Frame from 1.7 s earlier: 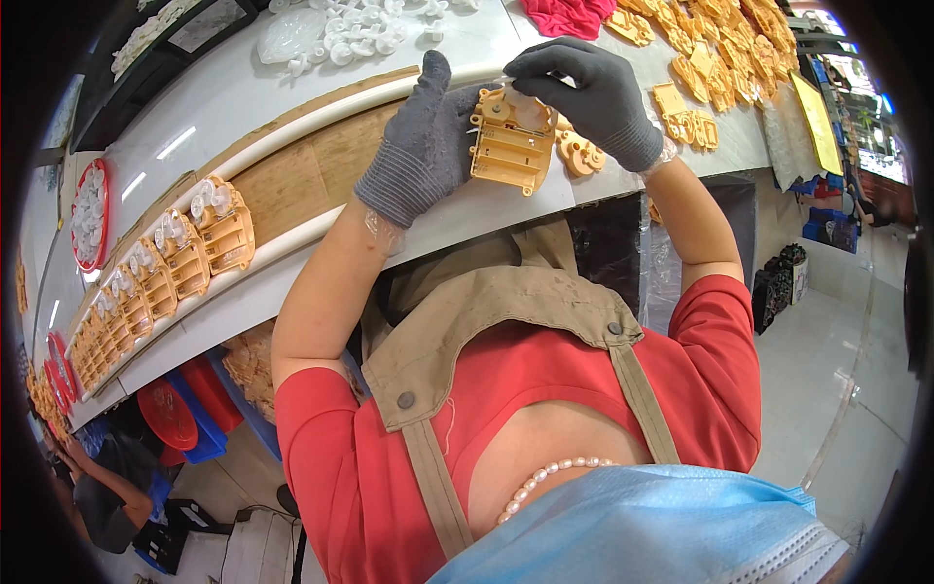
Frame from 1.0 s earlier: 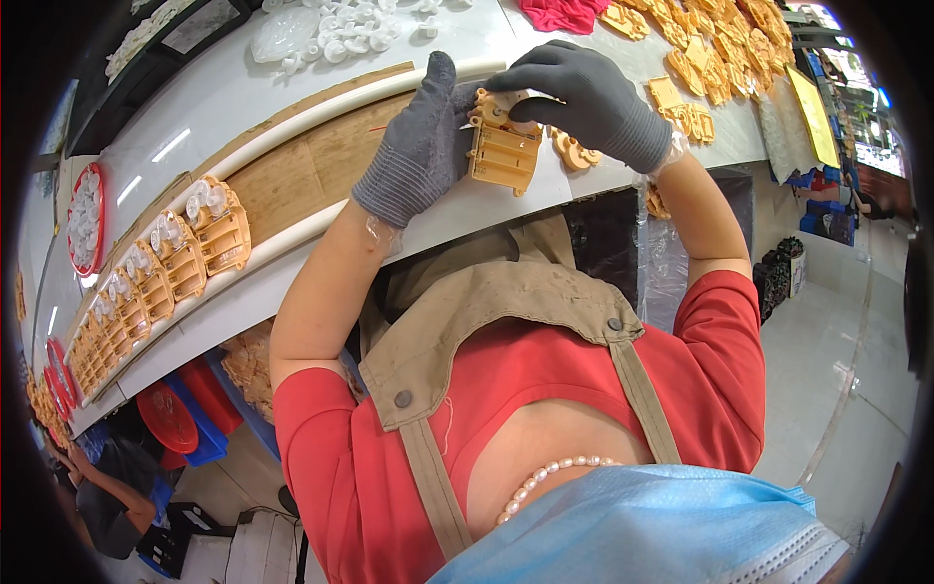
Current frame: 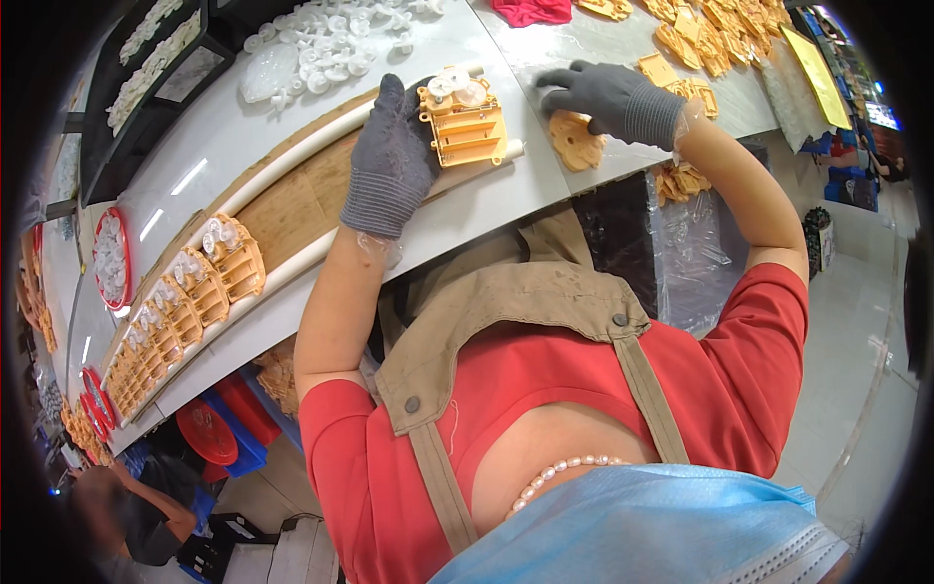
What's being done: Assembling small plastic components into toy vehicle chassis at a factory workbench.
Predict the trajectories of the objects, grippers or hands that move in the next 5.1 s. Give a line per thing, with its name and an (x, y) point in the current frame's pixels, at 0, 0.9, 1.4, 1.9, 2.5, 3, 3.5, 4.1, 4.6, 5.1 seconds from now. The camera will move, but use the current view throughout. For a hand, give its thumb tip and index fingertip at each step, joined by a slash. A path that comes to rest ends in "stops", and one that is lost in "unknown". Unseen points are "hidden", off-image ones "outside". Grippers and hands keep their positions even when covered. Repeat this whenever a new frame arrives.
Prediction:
orange chassis with white gears: (464, 120) (452, 124) (475, 129) (413, 150) (409, 163) (373, 191) (393, 190) (712, 179) (695, 181) hidden
orange plastic chassis cover: (575, 137) (456, 110) (475, 112) (375, 175) (360, 215) (363, 205) (387, 207) (725, 184) (699, 182) hidden
orange chassis with white gears: (233, 255) (233, 255) (233, 255) (233, 255) (233, 255) (233, 255) (233, 255) (233, 255) (321, 188) (303, 188)
orange plastic chassis cover: (658, 74) (658, 74) (658, 74) (658, 74) (658, 74) (658, 74) (658, 74) (658, 74) (658, 74) (682, 87)
left hand: (386, 76)/(452, 79) (424, 84)/(446, 77) (472, 120)/(452, 83) (437, 161)/(405, 116) (409, 167)/(377, 114) (415, 198)/(350, 137) (392, 225)/(345, 128) (289, 223)/(248, 194) (347, 199)/(297, 173) (298, 186)/(258, 164)
right hand: (592, 119)/(553, 104) (489, 123)/(503, 131) (497, 72)/(488, 58) (425, 64)/(410, 72) (464, 55)/(427, 82) (413, 197)/(408, 142) (434, 185)/(432, 135) (735, 193)/(735, 192) (699, 165)/(700, 163) (667, 65)/(663, 55)

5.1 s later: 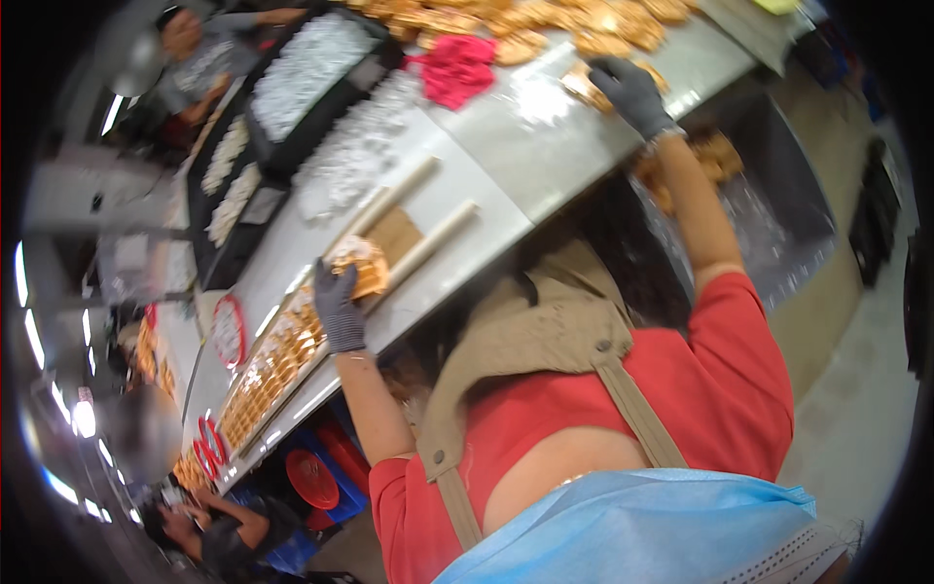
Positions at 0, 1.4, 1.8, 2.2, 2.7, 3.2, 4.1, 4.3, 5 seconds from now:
orange chassis with white gears: (359, 267) (435, 225) (429, 223) (435, 228) (439, 225) (436, 223) (442, 206) (652, 83) (742, 160)
orange plastic chassis cover: (591, 85) (497, 153) (479, 151) (427, 210) (416, 218) (411, 217) (394, 212) (597, 87) (732, 158)
orange chassis with white gears: (309, 314) (309, 314) (309, 314) (309, 314) (309, 314) (309, 314) (309, 314) (309, 314) (356, 270)
orange chassis with white gears: (292, 339) (292, 339) (292, 339) (292, 339) (292, 339) (292, 339) (292, 339) (292, 339) (328, 290)
orange chassis with white gears: (277, 361) (277, 361) (277, 361) (277, 361) (277, 361) (277, 361) (277, 361) (277, 361) (302, 318)
left hand: (350, 265)/(327, 255) (411, 228)/(415, 202) (396, 229)/(412, 208) (385, 221)/(421, 200) (416, 216)/(427, 202) (429, 217)/(416, 197) (423, 234)/(385, 199) (340, 264)/(292, 264) (341, 297)/(294, 313)
right hand: (593, 72)/(592, 64) (527, 158)/(523, 103) (520, 146)/(526, 126) (471, 197)/(471, 184) (458, 209)/(465, 191) (446, 162)/(448, 160) (462, 199)/(462, 173) (652, 97)/(657, 77) (748, 132)/(754, 137)

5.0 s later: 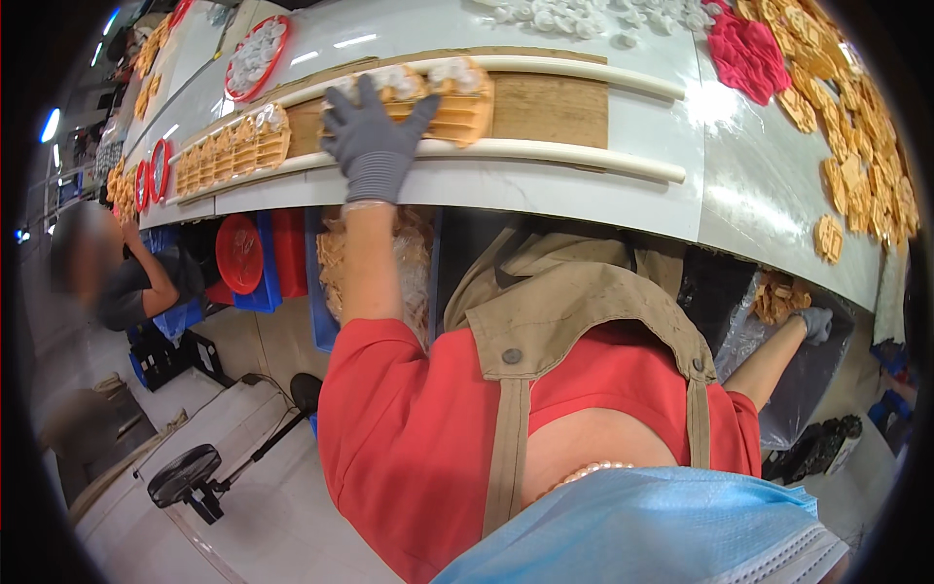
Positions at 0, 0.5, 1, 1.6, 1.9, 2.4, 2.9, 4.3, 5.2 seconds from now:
orange chassis with white gears: (455, 102) (531, 107) (531, 107) (531, 107) (558, 99) (584, 113) (575, 121) (592, 119) (600, 116)
orange plastic chassis cover: (827, 238) (827, 238) (835, 232) (774, 171) (769, 168) (723, 125) (590, 114) (639, 112) (611, 108)
orange chassis with white gears: (397, 99) (455, 106) stops
orange chassis with white gears: (340, 114) (395, 112) stops
orange chassis with white gears: (269, 137) (269, 137) (330, 121) (340, 126) stops
left hand: (403, 116)/(325, 98) (315, 127)/(278, 103) (344, 132)/(301, 124) (464, 131)/(445, 94) (582, 175)/(583, 130) (584, 126)/(544, 56) (537, 80)/(533, 67) (572, 72)/(559, 61) (609, 103)/(602, 79)
right hand: (811, 295)/(810, 302) (853, 297)/(855, 287) (833, 211)/(846, 226) (770, 178)/(788, 168) (753, 168)/(773, 140) (716, 138)/(707, 118) (607, 128)/(607, 76) (660, 120)/(638, 81) (629, 135)/(629, 78)

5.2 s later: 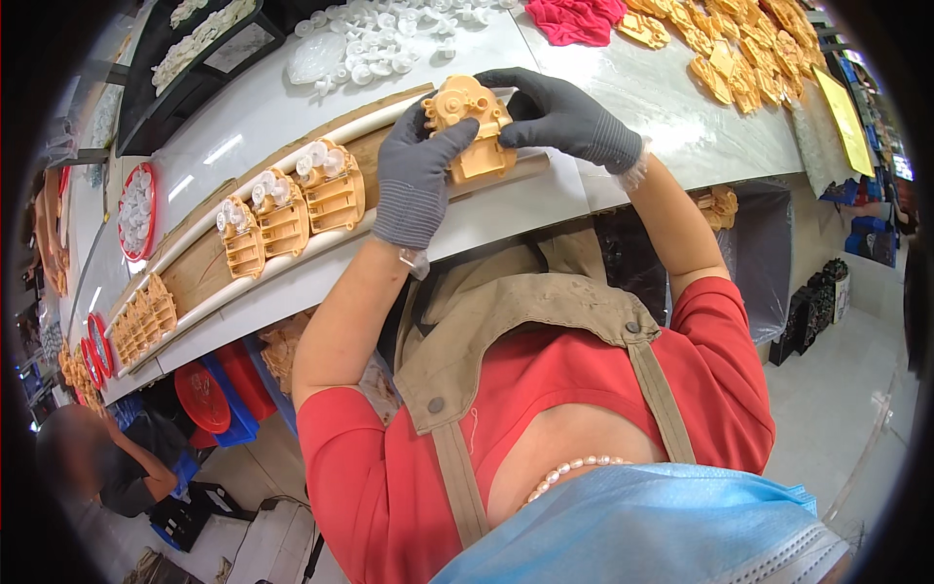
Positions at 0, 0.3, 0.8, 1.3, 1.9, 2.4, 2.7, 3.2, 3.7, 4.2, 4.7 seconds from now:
orange chassis with white gears: (467, 136) (492, 124) (509, 148) (481, 127) (745, 196) (693, 225) (711, 210) hidden hidden hidden hidden
orange plastic chassis cover: (471, 127) (494, 117) (513, 142) (485, 119) (749, 195) (694, 222) (712, 206) hidden hidden hidden hidden
orange chassis with white gears: (331, 185) (331, 185) (331, 185) (331, 185) (331, 185) (370, 166) (357, 175) (382, 154) (453, 161) (457, 145) (450, 135)
orange plastic chassis cover: hidden hidden hidden hidden hidden hidden hidden hidden (656, 79) (569, 76) (471, 126)
left hand: (470, 121)/(458, 99) (518, 144)/(483, 92) (532, 166)/(501, 113) (488, 140)/(452, 83) (391, 166)/(366, 136) (386, 211)/(368, 185) (375, 190)/(315, 161) (369, 160)/(338, 125) (429, 162)/(443, 143) (399, 127)/(438, 100) (375, 137)/(413, 97)
right hand: (501, 142)/(485, 85) (512, 89)/(505, 78) (538, 76)/(525, 96) (502, 157)/(507, 93) (758, 205)/(759, 202) (671, 250)/(675, 241) (709, 213)/(713, 214) (665, 24)/(660, 15) (638, 67)/(635, 48) (616, 105)/(589, 102) (499, 151)/(477, 151)

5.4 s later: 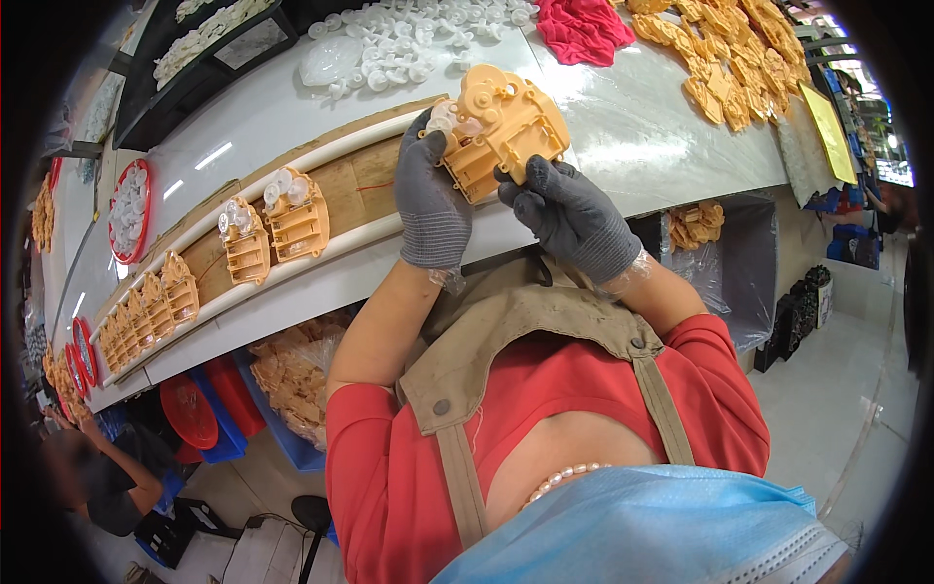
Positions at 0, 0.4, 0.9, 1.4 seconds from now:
orange chassis with white gears: (474, 152) (470, 147) (461, 150) (535, 161)
orange plastic chassis cover: (512, 121) (503, 125) (464, 141) (535, 154)
left hand: (440, 135)/(451, 108) (420, 117)/(448, 96) (461, 129)/(430, 104) (548, 184)/(516, 121)
right hand: (543, 156)/(510, 164) (535, 157)/(505, 163) (520, 190)/(507, 200) (570, 105)/(542, 118)

